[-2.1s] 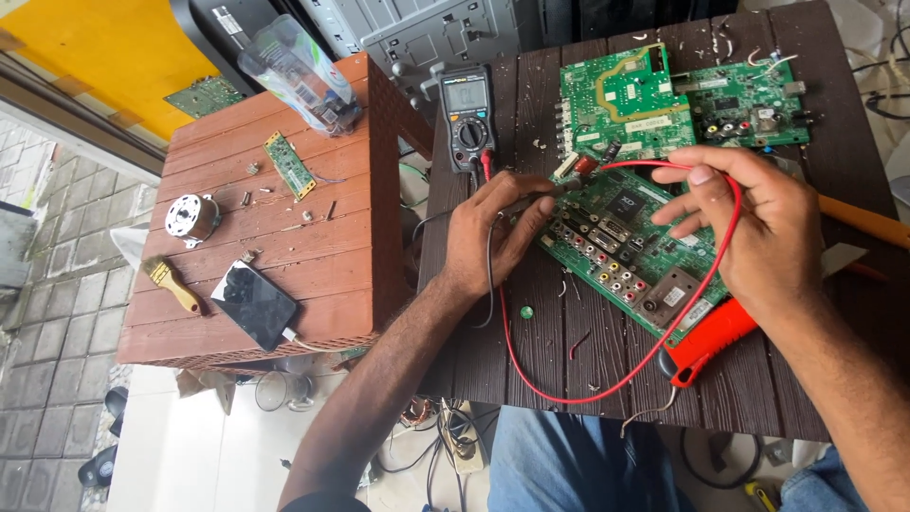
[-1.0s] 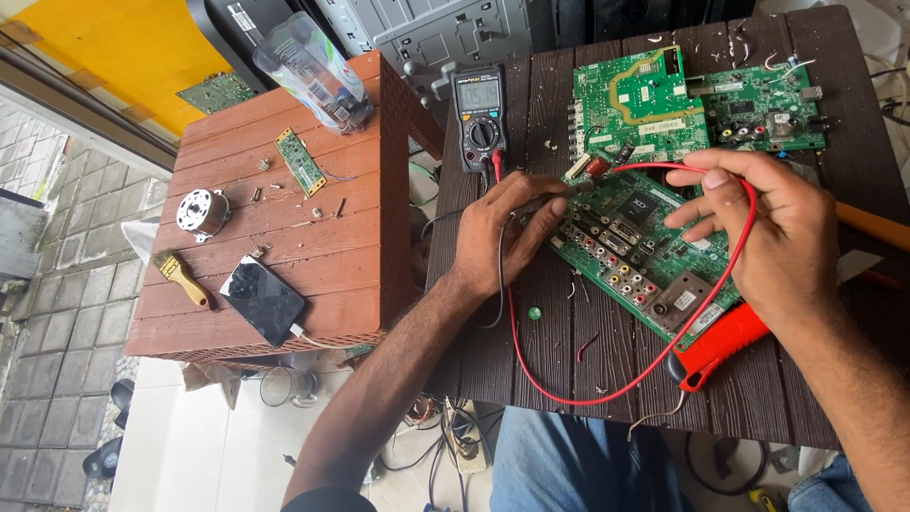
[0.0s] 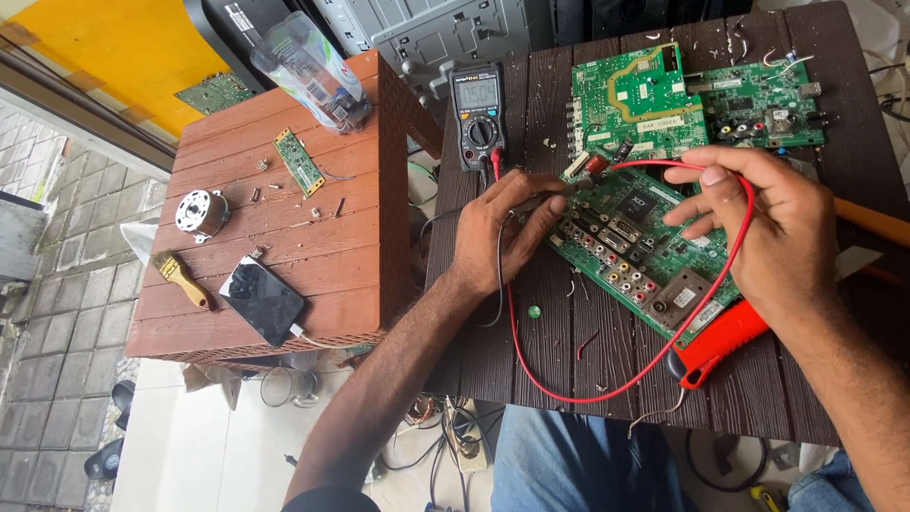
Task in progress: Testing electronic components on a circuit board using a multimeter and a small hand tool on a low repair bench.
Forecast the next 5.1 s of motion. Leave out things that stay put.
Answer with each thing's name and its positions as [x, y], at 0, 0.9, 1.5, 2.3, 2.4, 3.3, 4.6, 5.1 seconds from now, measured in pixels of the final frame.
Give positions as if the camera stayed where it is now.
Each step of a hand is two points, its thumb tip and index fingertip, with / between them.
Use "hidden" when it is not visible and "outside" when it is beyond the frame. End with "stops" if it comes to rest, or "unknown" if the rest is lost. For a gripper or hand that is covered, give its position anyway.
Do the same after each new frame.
red multimeter test lead: [668, 164] [696, 159] [711, 154] [704, 159] [701, 158] [676, 165] [683, 177] [682, 183]
black and grey multimeter probe: [543, 198] [555, 193] [563, 190] [564, 192] [564, 191] [553, 196] stops
right hand: [706, 179]/[691, 161] [736, 172]/[716, 155] [746, 166]/[724, 153] [737, 169]/[715, 154] [735, 171]/[713, 156] [718, 181]/[695, 164] [723, 175]/[703, 176] [718, 180]/[701, 183]

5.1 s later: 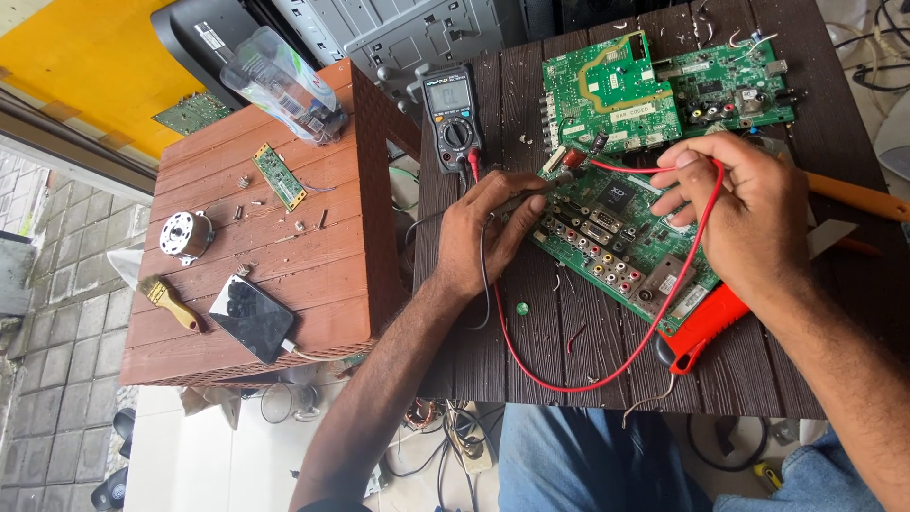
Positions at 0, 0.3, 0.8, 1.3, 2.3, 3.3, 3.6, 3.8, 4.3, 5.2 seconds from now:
red multimeter test lead: [648, 171] [650, 171] [655, 163] [648, 158] [647, 154] [642, 155] [641, 155] [641, 155] [642, 155] [615, 189]
black and grey multimeter probe: [529, 193] [527, 195] [529, 195] [528, 195] [528, 195] [528, 195] [529, 195] [529, 194] [528, 194] [525, 214]
left hand: [541, 207]/[541, 190] [541, 207]/[540, 189] [542, 208]/[541, 190] [541, 208]/[540, 190] [541, 210]/[540, 191] [541, 210]/[540, 192] [542, 210]/[541, 191] [541, 210]/[540, 192] [542, 210]/[541, 190] [547, 224]/[554, 207]
right hand: [681, 165]/[666, 168] [691, 164]/[669, 170] [694, 158]/[676, 157] [688, 162]/[669, 153] [687, 163]/[668, 151] [678, 169]/[660, 151] [678, 168]/[660, 152] [677, 168]/[658, 151] [677, 167]/[659, 152] [683, 187]/[638, 181]

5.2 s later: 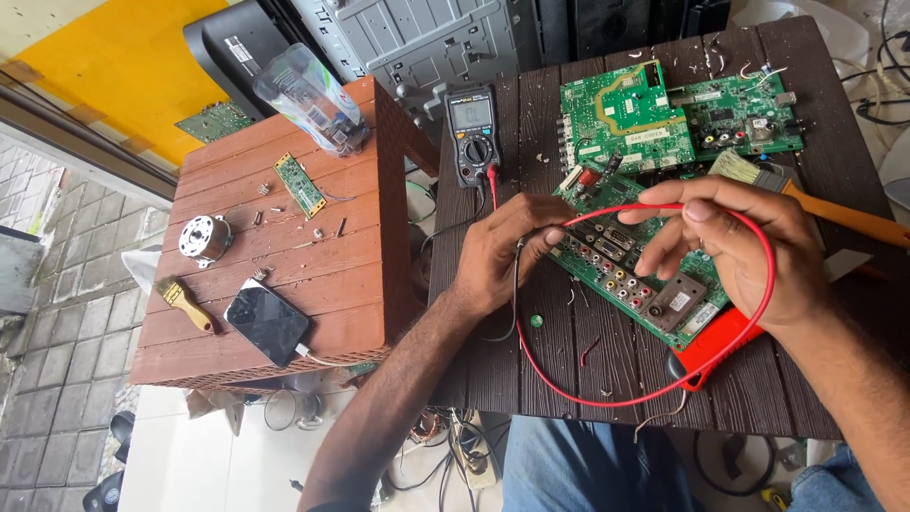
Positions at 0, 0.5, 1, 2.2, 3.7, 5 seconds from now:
red multimeter test lead: [628, 208] [636, 199] [678, 164] [666, 181] [662, 187] [663, 179]
left hand: [562, 239]/[568, 223] [564, 240]/[560, 236] [569, 244]/[574, 237] [566, 234]/[576, 234] [554, 217]/[573, 209] [555, 216]/[572, 209]
right hand: [694, 208]/[651, 201] [716, 187]/[678, 185] [722, 178]/[715, 160] [688, 199]/[676, 182] [683, 207]/[668, 187] [692, 198]/[678, 179]

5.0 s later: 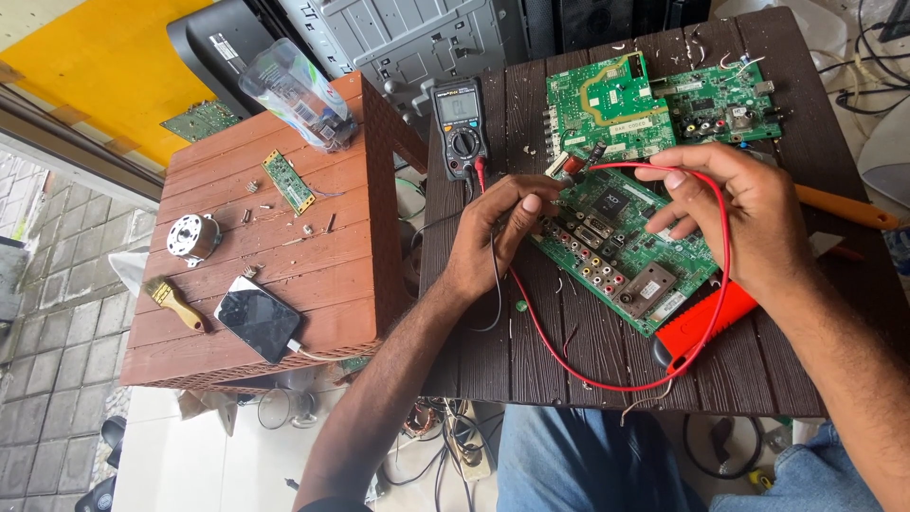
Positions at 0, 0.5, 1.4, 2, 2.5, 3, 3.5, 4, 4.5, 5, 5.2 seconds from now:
red multimeter test lead: [643, 166] [643, 164] [647, 162] [646, 163] [649, 160] [647, 166] [645, 170] [614, 199] [611, 211] [614, 240] [619, 250]
black and grey multimeter probe: [523, 201] [523, 199] [524, 200] [525, 200] [523, 201] [524, 201] [526, 200] [532, 212] [532, 235] [528, 258] [532, 259]
left hand: [539, 204]/[556, 197] [538, 204]/[555, 199] [538, 204]/[557, 195] [539, 206]/[556, 200] [538, 205]/[553, 204] [539, 205]/[558, 196] [541, 205]/[557, 199] [559, 228]/[555, 199] [565, 237]/[569, 225] [571, 265]/[578, 254] [576, 264]/[581, 258]
right hand: [671, 184]/[658, 166] [672, 183]/[662, 166] [676, 179]/[667, 163] [676, 179]/[670, 165] [682, 179]/[670, 163] [673, 184]/[661, 167] [673, 186]/[656, 169] [653, 221]/[630, 198] [618, 231]/[609, 214] [627, 257]/[610, 238] [600, 260]/[602, 253]

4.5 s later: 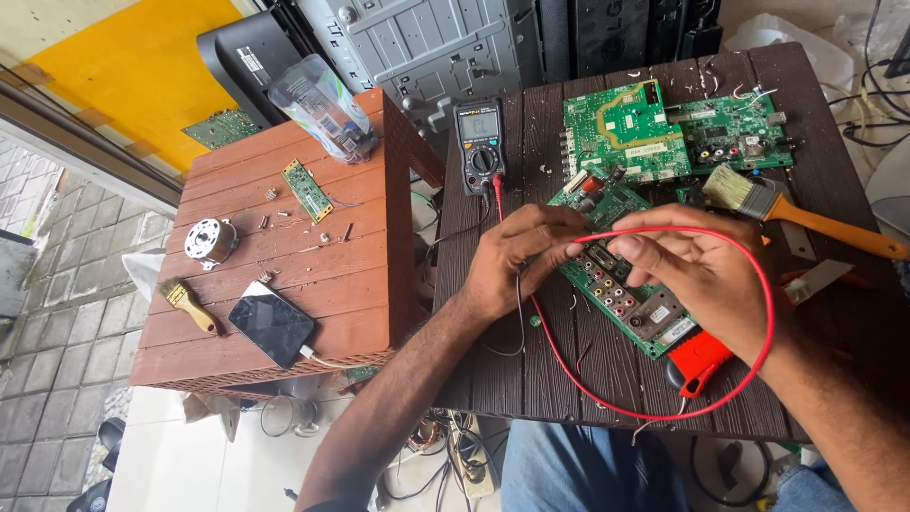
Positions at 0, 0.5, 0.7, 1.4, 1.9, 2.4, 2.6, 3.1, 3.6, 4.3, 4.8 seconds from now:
red multimeter test lead: [623, 232] [626, 259] [630, 270] [633, 277] [684, 212] [653, 196] stops
black and grey multimeter probe: [545, 252] [541, 274] [545, 276] [541, 277] [528, 225] stops
left hand: [577, 255]/[581, 244] [583, 283]/[590, 272] [588, 282]/[592, 276] [586, 277]/[595, 274] [557, 231]/[563, 220] [558, 236]/[566, 221] [556, 234]/[567, 219] [558, 235]/[570, 216] [558, 236]/[568, 219] [555, 229]/[566, 220] [554, 228]/[565, 222]
right hand: [629, 252]/[621, 234] [638, 277]/[622, 257] [612, 279]/[613, 272] [619, 295]/[618, 279] [666, 223]/[666, 214] [635, 201]/[633, 202] [634, 198]/[632, 197] [627, 194]/[632, 197] stops

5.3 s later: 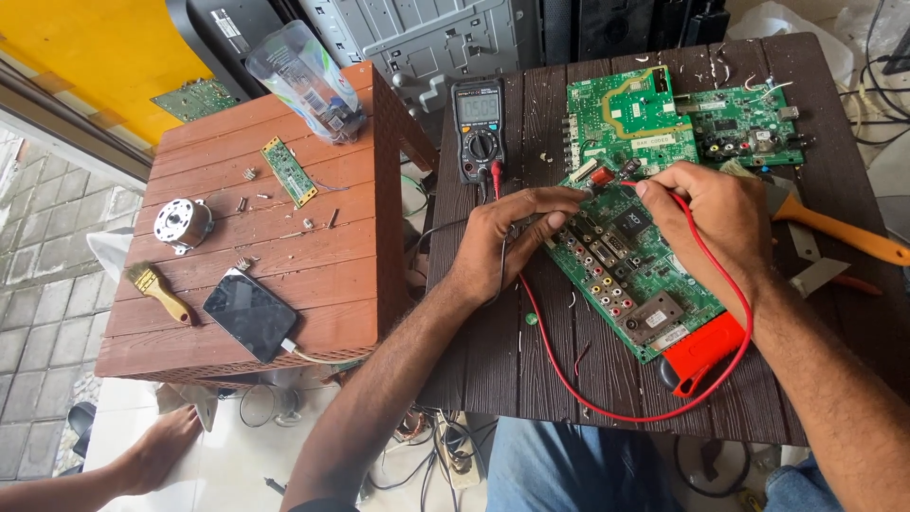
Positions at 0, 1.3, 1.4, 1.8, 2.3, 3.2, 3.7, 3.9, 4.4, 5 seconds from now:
red multimeter test lead: [660, 191] [787, 395] [773, 392] [764, 390] outside [696, 408] [333, 243] [288, 200] [279, 200] [273, 216]
black and grey multimeter probe: [536, 218] [667, 318] [666, 295] [663, 295] [592, 333] [670, 403] [271, 202] [244, 174] [239, 189] [254, 205]
left hand: [562, 225]/[574, 215] [704, 387]/[723, 371] [688, 377]/[691, 364] [670, 354]/[668, 351] [634, 337]/[636, 347] [673, 489]/[685, 487] [343, 249]/[336, 238] [290, 195]/[291, 194] [266, 194]/[272, 195] [254, 199]/[240, 200]
right hand: [645, 190]/[648, 198] [773, 406]/[749, 409] [783, 412]/[745, 413] [779, 432]/[781, 418] outside [695, 395]/[688, 362] [729, 263]/[734, 256] [718, 284]/[722, 278] [714, 311]/[706, 305] [721, 307]/[716, 301]

